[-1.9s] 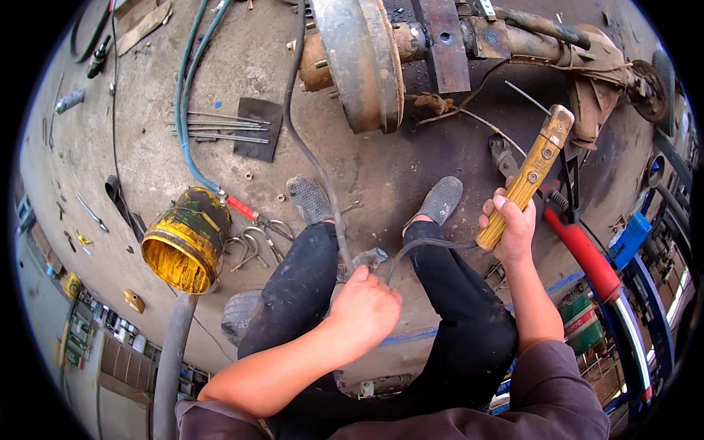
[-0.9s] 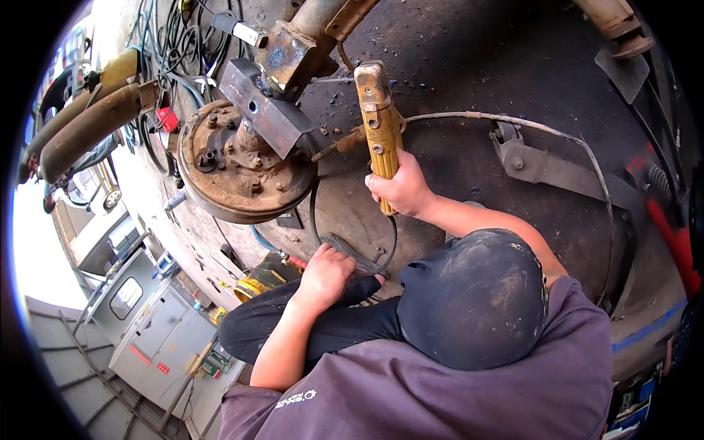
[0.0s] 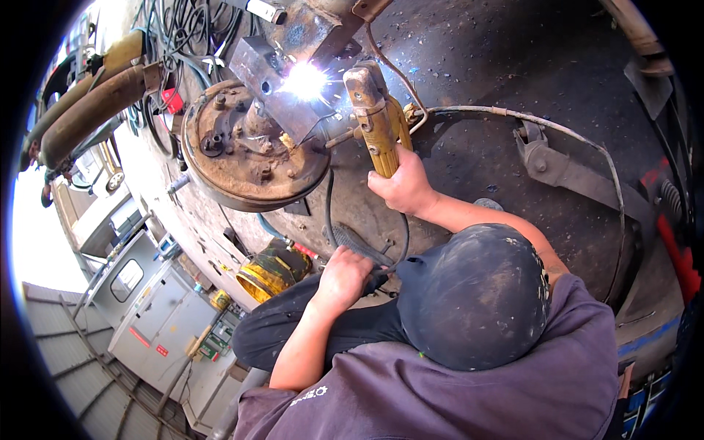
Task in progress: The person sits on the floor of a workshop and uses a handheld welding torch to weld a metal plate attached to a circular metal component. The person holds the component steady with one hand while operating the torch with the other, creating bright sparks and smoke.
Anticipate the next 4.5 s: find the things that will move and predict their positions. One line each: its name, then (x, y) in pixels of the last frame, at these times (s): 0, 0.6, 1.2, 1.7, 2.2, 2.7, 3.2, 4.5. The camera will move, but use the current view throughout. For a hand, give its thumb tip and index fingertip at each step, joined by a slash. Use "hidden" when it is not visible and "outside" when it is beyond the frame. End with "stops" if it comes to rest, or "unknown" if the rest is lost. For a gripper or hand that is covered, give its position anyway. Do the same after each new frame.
yellow electrode holder: (380, 123) (384, 129) (384, 126) (377, 127) (375, 130) (396, 122) (380, 122) (388, 120)
short welding rod: (333, 80) (334, 79) (334, 78) (329, 83) (341, 75) (354, 67) (334, 79) (344, 70)

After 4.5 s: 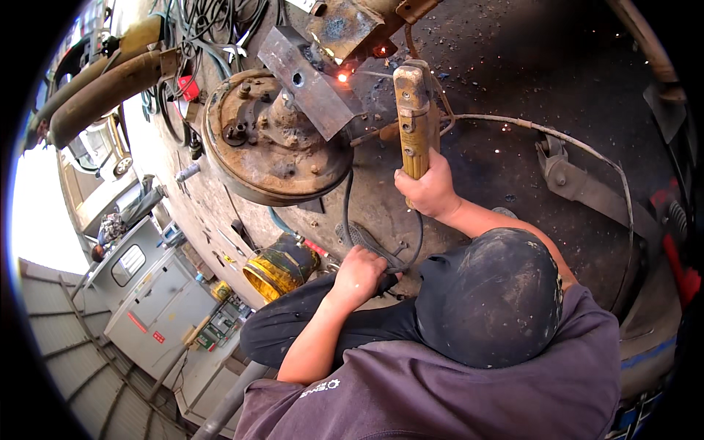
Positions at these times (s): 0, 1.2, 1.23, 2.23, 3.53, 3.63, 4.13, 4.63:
yellow electrode holder: (415, 126) (432, 139) (430, 137) (423, 133) (437, 135) (435, 133) (416, 133) (407, 131)
black welding cable: (415, 256) (417, 261) (418, 262) (422, 258) (416, 235) (414, 236) (407, 257) (407, 257)
short welding rod: (374, 74) (395, 80) (391, 78) hidden (414, 62) (411, 62) (378, 76) (366, 79)
left hand: (391, 275)/(380, 270) (405, 284)/(383, 281) (405, 284)/(383, 282) (398, 288)/(386, 282) (399, 279)/(390, 271) (391, 266)/(382, 262) (376, 255)/(356, 254) (375, 255)/(358, 254)
right hand: (398, 173)/(404, 160) (408, 184)/(412, 169) (409, 185)/(410, 165) (404, 178)/(408, 165) (410, 168)/(418, 144) (408, 167)/(414, 151) (396, 174)/(402, 165) (391, 175)/(395, 161)

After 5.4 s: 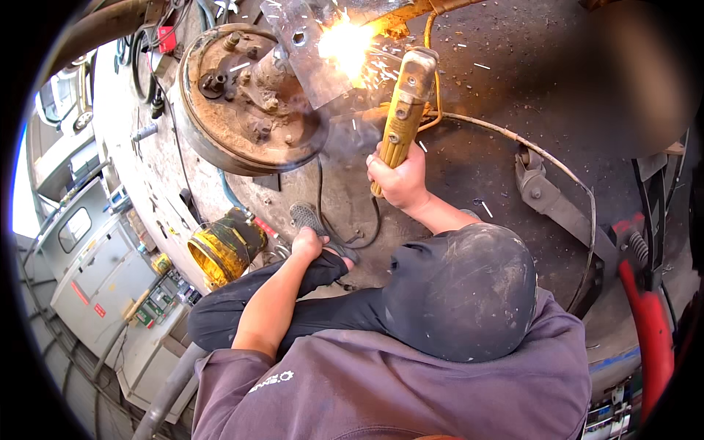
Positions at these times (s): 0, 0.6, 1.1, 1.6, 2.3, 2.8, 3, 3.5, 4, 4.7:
yellow electrode holder: (405, 115) (394, 111) (389, 110) (403, 115) (385, 108) (385, 109) (398, 111) (386, 107) (383, 103) (392, 109)
short welding rod: (388, 55) (366, 51) (373, 52) (380, 52) (355, 50) (356, 49) (356, 49) (357, 49) (361, 48) (366, 47)
right hand: (370, 160)/(372, 140) (366, 156)/(373, 145) (364, 154)/(371, 145) (371, 157)/(379, 146) (365, 152)/(371, 140) (365, 150)/(371, 136) (368, 154)/(377, 150) (362, 152)/(370, 140) (362, 148)/(369, 136) (365, 154)/(370, 139)

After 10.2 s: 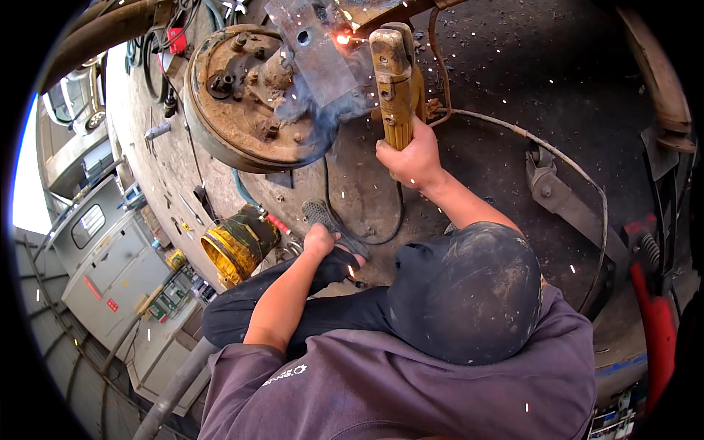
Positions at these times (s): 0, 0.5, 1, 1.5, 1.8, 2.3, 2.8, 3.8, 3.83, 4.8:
yellow electrode holder: (397, 92) (424, 123) (494, 155) (549, 210) (582, 181) (608, 214) (657, 281) (223, 233) (219, 235) (193, 206)
black welding cable: (382, 242) (382, 242) (401, 251) (407, 253) (420, 230) (427, 223) (380, 232) (246, 231) (242, 231) (245, 250)
short welding rod: (361, 40) (402, 61) (486, 53) (582, 108) hidden hidden hidden hidden hidden hidden
left hand: (340, 236)/(323, 235) (338, 243)/(321, 233) (486, 247)/(492, 155) (524, 275)/(527, 235) (438, 310)/(433, 260) (237, 171)/(233, 166) (268, 138)/(271, 138) (185, 181)/(172, 183) (185, 183)/(171, 185) (165, 195)/(153, 194)
right hand: (379, 145)/(382, 126) (395, 169)/(400, 148) (468, 201)/(494, 168) (518, 232)/(523, 194) (566, 179)/(569, 176) (578, 236)/(618, 204) unknown

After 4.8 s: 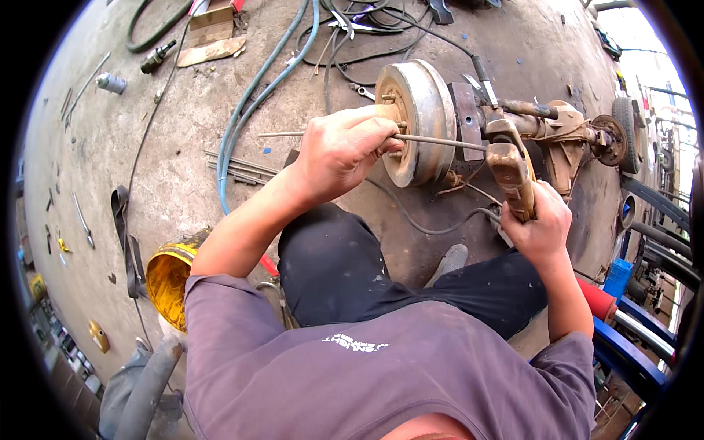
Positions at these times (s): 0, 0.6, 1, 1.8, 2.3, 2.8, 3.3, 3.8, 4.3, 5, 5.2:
yellow electrode holder: (513, 176) (596, 163) (613, 222) (559, 180) (553, 235) (576, 249) (511, 243) (500, 241) (497, 235) (505, 242) (498, 239)
black welding cable: (438, 232) (464, 242) (465, 260) (494, 227) (483, 251) (433, 241) (412, 268) (455, 296) (450, 290) stops
long welding rod: (391, 135) (585, 55) (637, 127) (559, 102) (561, 168) (609, 180) (493, 172) (476, 177) (475, 172) (483, 163) (474, 165)
left hand: (395, 144)/(395, 131) (215, 71)/(209, 84) (391, 246)/(386, 222) (369, 317)/(384, 323) (378, 267)/(376, 249) (351, 244)/(347, 237) (362, 298)/(353, 297) (425, 303)/(425, 300) stops
right hand: (510, 210)/(522, 190) (587, 185)/(581, 168) (603, 242)/(601, 212) (547, 202)/(547, 175) (550, 253)/(544, 232) (567, 257)/(570, 240) (498, 259)/(501, 251) (489, 256)/(494, 252) (486, 254)/(489, 245) stops

